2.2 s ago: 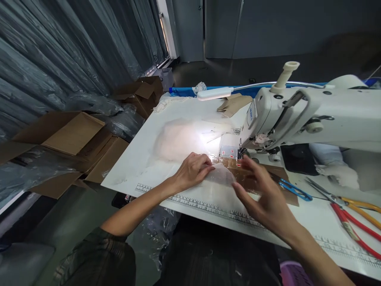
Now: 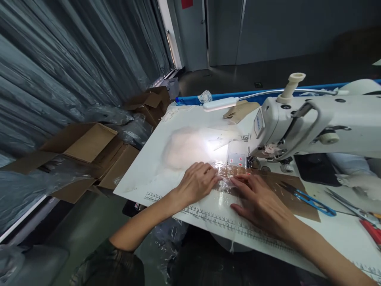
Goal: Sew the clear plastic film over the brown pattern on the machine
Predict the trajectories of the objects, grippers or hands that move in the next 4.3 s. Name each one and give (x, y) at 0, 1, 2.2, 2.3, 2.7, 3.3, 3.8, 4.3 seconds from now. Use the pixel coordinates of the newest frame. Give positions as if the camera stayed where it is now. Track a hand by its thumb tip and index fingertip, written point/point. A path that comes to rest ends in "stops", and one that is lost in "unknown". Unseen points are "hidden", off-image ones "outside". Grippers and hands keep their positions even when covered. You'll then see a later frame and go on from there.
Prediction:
sheer translucent film piece: (225, 185) (217, 179) (242, 182) (242, 182) (244, 181) (229, 183) (235, 178) (224, 179)
left hand: (221, 180)/(219, 175) (170, 139)/(174, 144) (186, 146)/(193, 141) (204, 159)/(209, 155) (232, 172)/(230, 174) (222, 172)/(223, 172) (235, 151)/(232, 152) (211, 153)/(210, 145)
right hand: (236, 205)/(230, 181) (219, 168)/(215, 157) (274, 185)/(264, 178) (272, 185)/(262, 178) (269, 187)/(258, 180) (245, 194)/(238, 185) (254, 176)/(253, 177) (240, 189)/(240, 172)

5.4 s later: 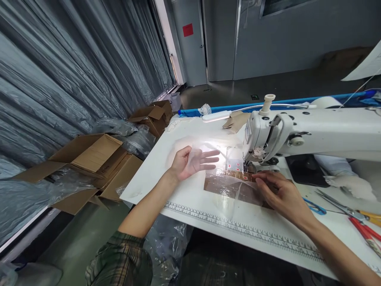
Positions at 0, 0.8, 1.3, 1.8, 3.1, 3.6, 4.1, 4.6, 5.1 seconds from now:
sheer translucent film piece: (233, 188) (230, 187) (233, 186) (236, 200) (283, 205) (255, 195) (244, 187) (235, 180) (235, 180)
left hand: (196, 148)/(198, 159) (222, 174)/(222, 182) (199, 155)/(202, 153) (213, 158)/(212, 161) (191, 175)/(191, 154) (243, 237)/(243, 217) (181, 183)/(193, 155) (182, 151)/(183, 148) (178, 173)/(187, 166)
right hand: (257, 182)/(251, 180) (242, 189)/(238, 181) (242, 194)/(241, 178) (239, 207)/(237, 202) (289, 183)/(278, 180) unknown

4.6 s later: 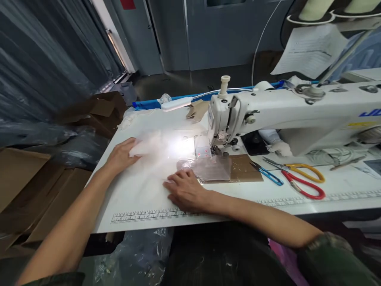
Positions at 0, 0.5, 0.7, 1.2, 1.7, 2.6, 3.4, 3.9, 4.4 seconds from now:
sheer translucent film piece: (207, 168) (207, 168) (195, 170) (213, 176) (213, 168) (200, 169) (202, 168) (211, 166) (210, 168)
pile of pale pink sheer fabric: (154, 153) (151, 160) (152, 157) (147, 153) stops
left hand: (143, 152)/(144, 148) (143, 178)/(154, 168) (141, 176)/(155, 161) (165, 170)/(171, 155) (210, 164)/(207, 166) (184, 161)/(182, 149) unknown
right hand: (167, 197)/(165, 188) (164, 183)/(165, 179) (199, 187)/(194, 186) (259, 178)/(252, 171) (247, 177)/(238, 179) (218, 166)/(215, 162) (218, 164)/(216, 163) (219, 163)/(218, 164) (218, 170)/(215, 161)

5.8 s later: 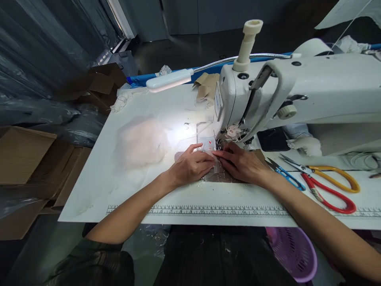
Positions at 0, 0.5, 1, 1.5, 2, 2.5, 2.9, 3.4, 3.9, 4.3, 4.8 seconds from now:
left hand: (213, 166)/(213, 168) (217, 170)/(216, 170) (216, 172)/(216, 172) (214, 171)/(213, 173) (215, 172)/(215, 173) (216, 172)/(215, 171) (217, 179)/(217, 172) (211, 158)/(212, 156) (215, 166)/(215, 158) (215, 166)/(216, 156) (213, 159)/(216, 149)
right hand: (221, 161)/(213, 153) (225, 166)/(212, 157) (225, 165)/(215, 158) (227, 165)/(216, 158) (230, 166)/(216, 159) (232, 171)/(217, 167) (228, 173)/(217, 168) (227, 173)/(217, 169) (227, 173)/(217, 167) (227, 172)/(218, 166) (225, 167)/(218, 160)

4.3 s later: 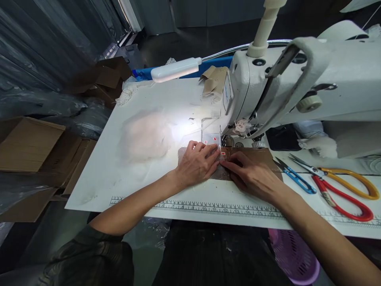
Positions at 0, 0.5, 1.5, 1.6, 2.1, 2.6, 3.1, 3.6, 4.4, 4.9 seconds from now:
left hand: (219, 163)/(221, 153) (217, 156)/(221, 146) (219, 155)/(221, 147) (219, 156)/(221, 147) (219, 155)/(223, 147) (215, 160)/(220, 160) (215, 166)/(219, 163) (216, 170)/(221, 164) (219, 173)/(221, 166) (217, 163)/(221, 163)
right hand: (231, 170)/(222, 164) (229, 165)/(222, 157) stops

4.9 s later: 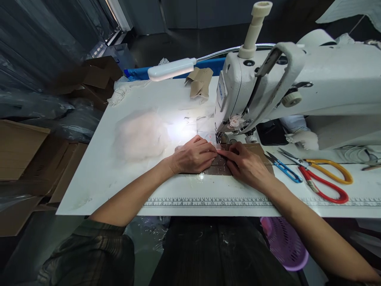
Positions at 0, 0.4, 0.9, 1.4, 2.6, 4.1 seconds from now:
sheer translucent film piece: (217, 157) (218, 157) (218, 158) (216, 157) (215, 154) (205, 136)
left hand: (213, 160)/(217, 159) (218, 157)/(218, 158) (217, 159)/(215, 161) (215, 163)/(215, 162) (212, 163)/(214, 155) (213, 156)/(215, 143)

